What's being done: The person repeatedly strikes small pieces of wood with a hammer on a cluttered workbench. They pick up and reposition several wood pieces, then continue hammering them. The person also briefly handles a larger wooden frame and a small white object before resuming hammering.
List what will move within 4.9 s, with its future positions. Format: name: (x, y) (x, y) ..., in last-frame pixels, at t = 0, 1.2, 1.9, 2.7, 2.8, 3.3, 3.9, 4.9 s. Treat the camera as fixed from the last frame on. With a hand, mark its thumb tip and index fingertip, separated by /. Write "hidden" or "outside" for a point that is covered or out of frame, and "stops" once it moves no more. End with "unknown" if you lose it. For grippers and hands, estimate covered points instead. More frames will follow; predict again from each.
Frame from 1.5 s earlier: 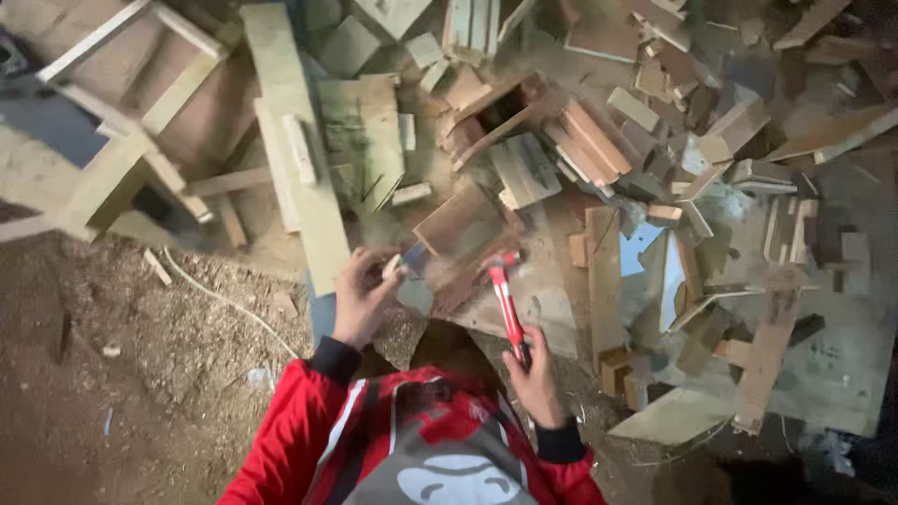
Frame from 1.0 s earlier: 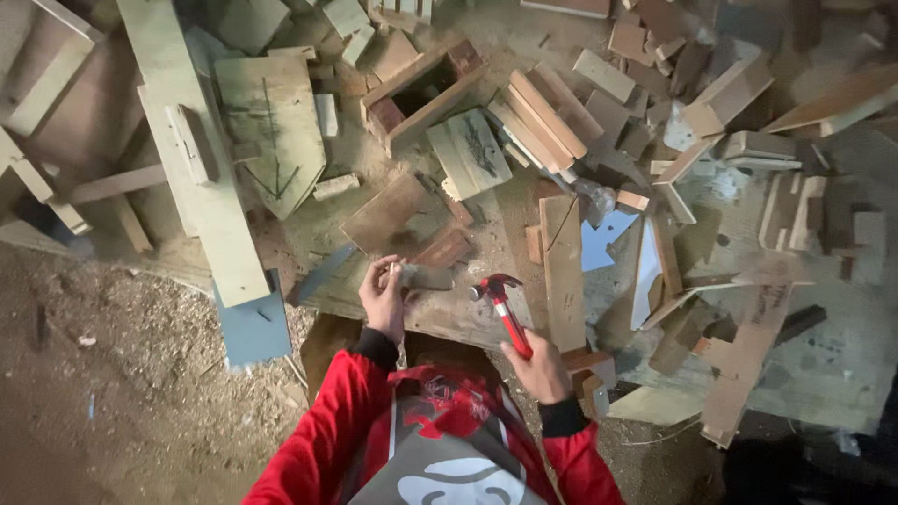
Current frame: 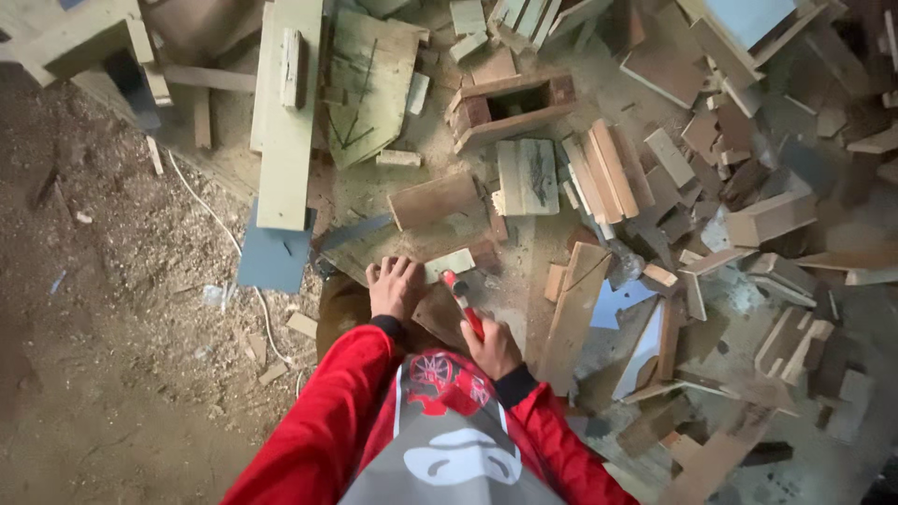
red claw hammer: (469, 311) (457, 293) (461, 288) (466, 292) (466, 299) (468, 291) (457, 299) (464, 289)
small pale wood block: (445, 265) (452, 263) (451, 247) (453, 256) (449, 256) (453, 257) (454, 251) (455, 260)

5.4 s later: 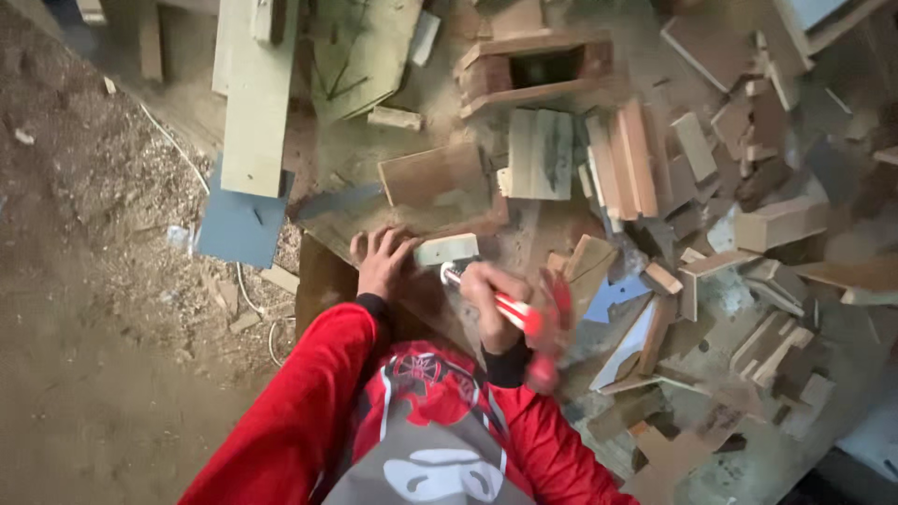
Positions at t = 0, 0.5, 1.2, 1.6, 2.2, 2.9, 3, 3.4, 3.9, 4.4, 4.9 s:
red claw hammer: (514, 311) (505, 273) (488, 259) (520, 281) (462, 285) (478, 281) (508, 275) (519, 286) (536, 311) (526, 317) (526, 317)
small pale wood block: (445, 250) (454, 248) (455, 238) (454, 233) (457, 235) (453, 237) (453, 234) (458, 242) (469, 255) (594, 405) (611, 423)
long wooden frame piece: (688, 452) (688, 452) (688, 452) (688, 452) (688, 452) (688, 452) (688, 452) (688, 452) (688, 452) (700, 479) (712, 480)
left hand: (419, 275)/(420, 247) (426, 269)/(429, 237) (432, 268)/(428, 233) (432, 257)/(427, 228) (431, 257)/(427, 227) (429, 252)/(427, 228) (429, 251)/(430, 230) (441, 266)/(431, 234) (446, 276)/(451, 245) (573, 411)/(595, 397) (601, 441)/(604, 416)
right hand: (474, 300)/(474, 306) (494, 278)/(498, 295) (459, 257)/(467, 267) (485, 279)/(490, 292) (456, 313)/(457, 321) (472, 301)/(476, 304) (496, 299)/(499, 303) (504, 302)/(509, 304) (519, 345)/(519, 341) outside (678, 501)/(693, 473)

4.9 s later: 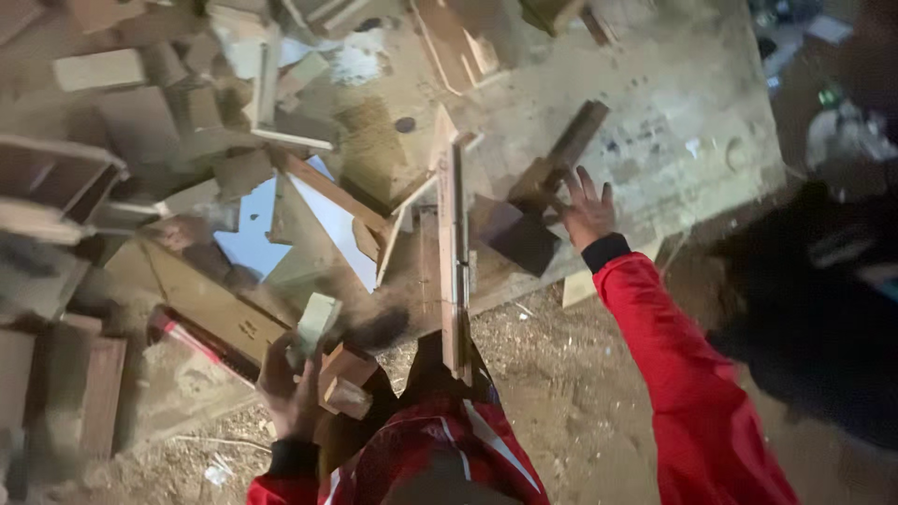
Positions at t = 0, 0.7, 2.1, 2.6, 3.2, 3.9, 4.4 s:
small pale wood block: (313, 325) (376, 301) (69, 454) (63, 430) (74, 453) (81, 439) (87, 443)
wooden mallet: (533, 210) (522, 249) (150, 468) (4, 488) (86, 428) (64, 433) (67, 441)
left hand: (316, 353)/(295, 333) (377, 328)/(358, 301) (78, 465)/(35, 466) (91, 448)/(39, 454) (94, 453)/(50, 454) (103, 446)/(64, 447) (104, 452)/(66, 449)
right hand: (578, 220)/(546, 187) (558, 254)/(570, 232) (250, 469)/(257, 473) (127, 488)/(144, 476) (181, 429)/(220, 415) (165, 434)/(206, 418) (171, 430)/(213, 442)

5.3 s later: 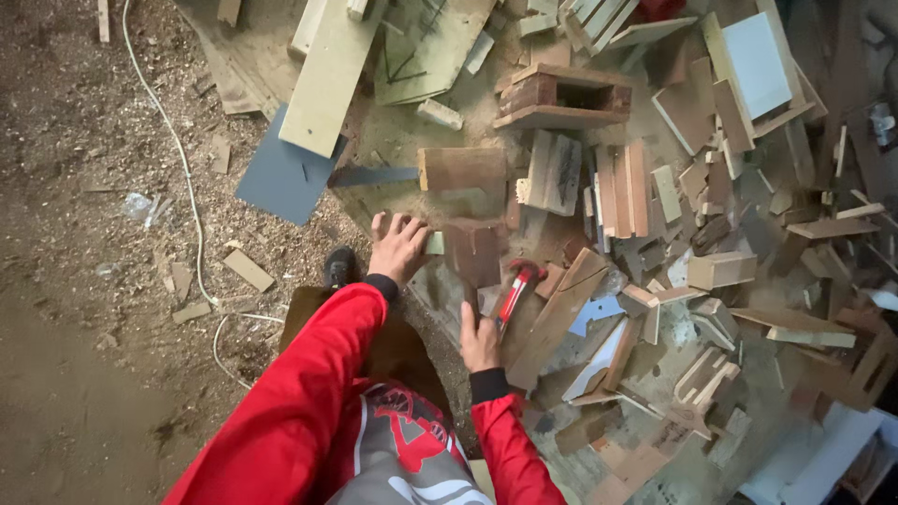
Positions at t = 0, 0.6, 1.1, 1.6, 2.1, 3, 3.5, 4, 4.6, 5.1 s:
small pale wood block: (435, 243) (437, 244) (455, 240) (435, 246) (435, 246) (436, 238) (439, 242) (442, 240) (446, 228) (446, 228)
wooden mallet: (473, 264) (472, 261) (537, 259) (464, 262) (464, 259) (474, 250) stops
left hand: (429, 261)/(429, 232) (431, 259)/(427, 232) (426, 258)/(429, 231) (426, 258)/(430, 232) (425, 258)/(428, 232) (422, 264)/(427, 228) (424, 259)/(426, 231) (433, 263)/(423, 225) (303, 330)/(290, 310) (279, 308)/(262, 306)
right hand: (467, 307)/(465, 337) (465, 305)/(460, 336) (502, 318)/(487, 332) (456, 304)/(460, 322) (456, 301)/(461, 321) (466, 294)/(468, 320) (467, 298)/(469, 315) (469, 298)/(462, 329) (455, 291)/(453, 308) (459, 295)/(455, 308)

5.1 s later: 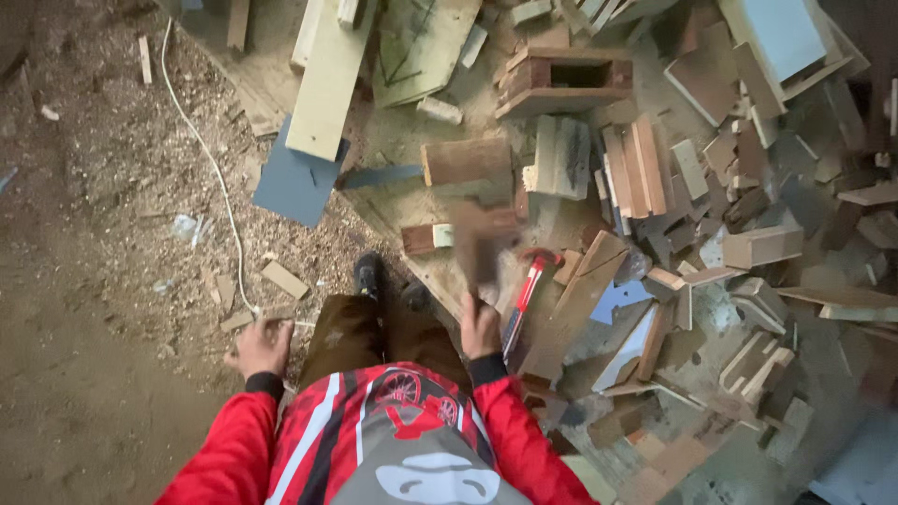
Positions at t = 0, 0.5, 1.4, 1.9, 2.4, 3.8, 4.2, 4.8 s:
small pale wood block: (443, 234) (443, 234) (443, 234) (479, 227) (523, 252) (466, 174) stops
wooden mallet: (477, 252) (485, 233) (465, 251) (509, 289) (514, 257) (519, 253) (516, 279) (503, 305)
reddish-brown wood strip: (424, 238) (424, 238) (424, 238) (424, 238) (424, 238) (461, 211) (457, 227) (457, 216)
left hand: (293, 318)/(277, 317) (372, 266)/(359, 241) (422, 245)/(420, 215) (447, 243)/(449, 209) (473, 264)/(486, 267) (406, 261)/(435, 238) (385, 263)/(414, 241) (389, 219)/(418, 204)
right hand: (467, 295)/(465, 308) (475, 284)/(465, 308) (461, 296)/(459, 309) (491, 331)/(484, 348) (506, 305)/(492, 326) (497, 303)/(490, 315) (495, 325)/(487, 337) (469, 342)/(460, 350)

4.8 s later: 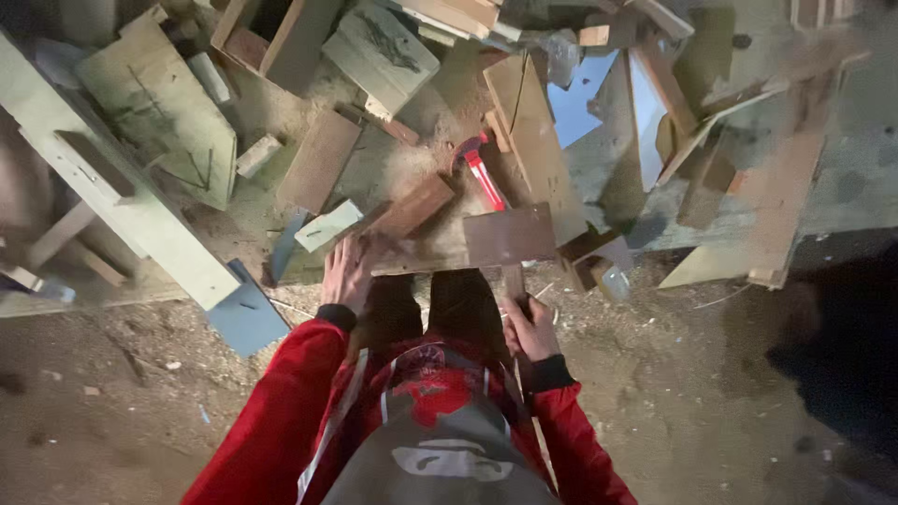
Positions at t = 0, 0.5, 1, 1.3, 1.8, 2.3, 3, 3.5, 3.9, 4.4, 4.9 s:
wooden mallet: (509, 243) (504, 253) (497, 251) (502, 252) (527, 255) (502, 273) (527, 282) (496, 290) (495, 319) (471, 299) (461, 277)
reddish-brown wood strip: (408, 212) (432, 217) (433, 219) (437, 220) (433, 224) (434, 222) (428, 213) (424, 217) (423, 216) (414, 225) (403, 225)
left hand: (367, 269)/(369, 240) (395, 237)/(398, 211) (404, 213)/(406, 189) (404, 217)/(407, 195) (401, 219)/(405, 196) (401, 218)/(405, 198) (398, 219)/(405, 194) (394, 216)/(408, 191) (395, 220)/(408, 194) (384, 225)/(404, 200) (395, 217)/(405, 193)
right hand: (507, 302)/(508, 313) (487, 299)/(486, 319) (488, 297)/(483, 310) (490, 294)/(485, 309) (502, 291)/(494, 297) (481, 302)/(479, 296) (484, 309)/(481, 314) (459, 315)/(461, 324) (456, 326)/(458, 338) (462, 338)/(458, 343) (457, 311)/(449, 319)

